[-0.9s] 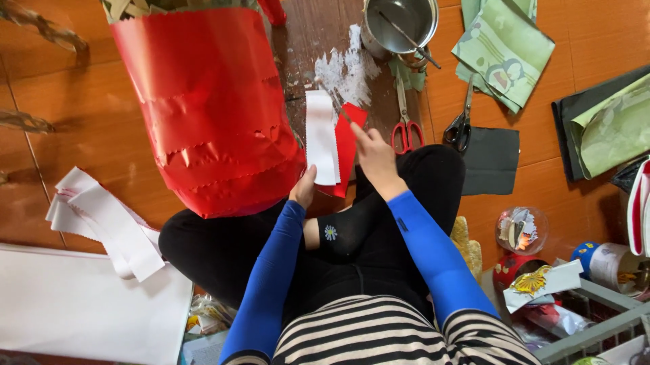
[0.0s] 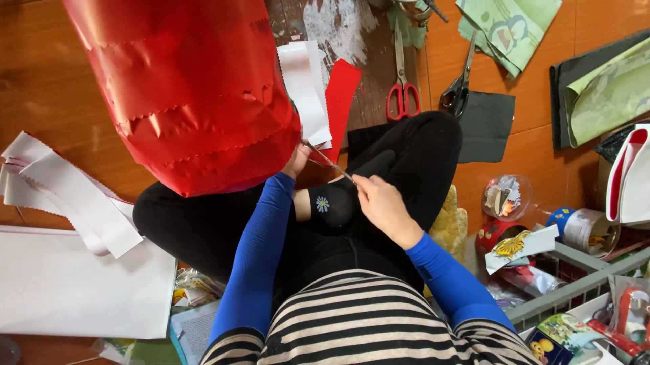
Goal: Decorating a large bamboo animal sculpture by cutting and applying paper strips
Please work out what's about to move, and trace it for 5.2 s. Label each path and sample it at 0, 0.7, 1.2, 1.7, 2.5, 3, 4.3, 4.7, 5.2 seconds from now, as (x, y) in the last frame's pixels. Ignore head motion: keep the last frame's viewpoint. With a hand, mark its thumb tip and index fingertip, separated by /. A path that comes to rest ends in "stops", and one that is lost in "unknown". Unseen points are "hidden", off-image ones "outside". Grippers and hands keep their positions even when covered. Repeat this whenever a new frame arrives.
red paper strip with white back: (303, 96) (303, 104) (304, 98) (298, 98) (324, 117) (342, 132) outside outside outside
thin glue brush: (328, 160) (306, 79) (339, 157) (366, 96) outside stops
bamboo animal sculpture partly covered in red paper: (183, 66) (183, 66) (183, 66) (183, 66) (183, 66) (183, 66) (183, 66) (183, 66) outside
left hand: (290, 124)/(296, 117) (300, 129)/(305, 128) (294, 127)/(296, 123) (292, 127)/(298, 123) (305, 132)/(308, 132) (325, 158)/(315, 140) outside outside outside
right hand: (363, 189)/(353, 178) (335, 118)/(321, 96) (371, 188)/(354, 172) (402, 137)/(395, 117) (338, 163)/(328, 156) (342, 155)/(342, 148) outside outside outside

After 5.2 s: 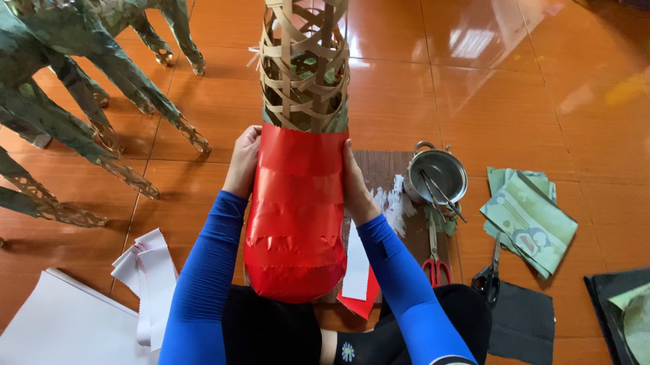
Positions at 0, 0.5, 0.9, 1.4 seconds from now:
red paper strip with white back: (303, 151) (303, 139) stops
bamboo animal sculpture partly covered in red paper: (304, 137) (303, 132) (301, 136) (298, 156)
left hand: (268, 131)/(272, 132) (250, 137)/(264, 115) (250, 126)/(269, 115) (287, 61)/(254, 31)
right hand: (355, 139)/(330, 144) (343, 155)/(346, 124) (344, 161)/(345, 127) (387, 262)/(376, 257)

